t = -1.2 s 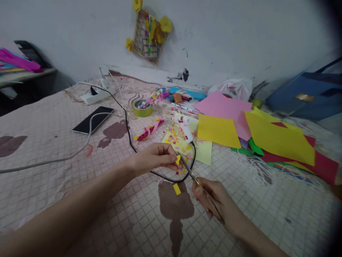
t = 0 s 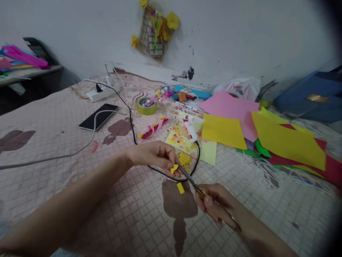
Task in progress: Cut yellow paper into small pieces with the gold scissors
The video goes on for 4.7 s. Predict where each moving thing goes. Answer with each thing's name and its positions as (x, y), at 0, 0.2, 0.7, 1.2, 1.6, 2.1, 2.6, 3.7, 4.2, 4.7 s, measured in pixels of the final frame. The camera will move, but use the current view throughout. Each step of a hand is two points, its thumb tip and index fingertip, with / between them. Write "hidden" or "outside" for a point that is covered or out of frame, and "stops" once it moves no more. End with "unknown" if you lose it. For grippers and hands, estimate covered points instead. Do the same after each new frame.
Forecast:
gold scissors: (202, 193) (202, 193) (202, 192) (202, 192) (201, 192) (204, 188) (204, 189) (200, 180) (205, 171) (205, 183)
small yellow paper piece: (174, 168) (174, 169) (173, 169) (173, 168) (174, 167) (180, 164) (178, 165) (185, 189) (191, 177) (184, 161)
left hand: (175, 170)/(171, 167) (175, 170)/(172, 167) (176, 169)/(171, 167) (176, 169)/(171, 167) (177, 167)/(172, 166) (181, 164)/(177, 163) (180, 166)/(176, 165) (193, 189)/(187, 190) (196, 182)/(192, 183) (186, 168)/(183, 166)
right hand: (201, 197)/(208, 211) (202, 197)/(208, 211) (202, 198)/(209, 211) (201, 196)/(210, 210) (202, 195)/(207, 212) (206, 191)/(209, 207) (201, 194)/(210, 206) (189, 190)/(190, 188) (193, 178)/(195, 184) (203, 185)/(204, 200)

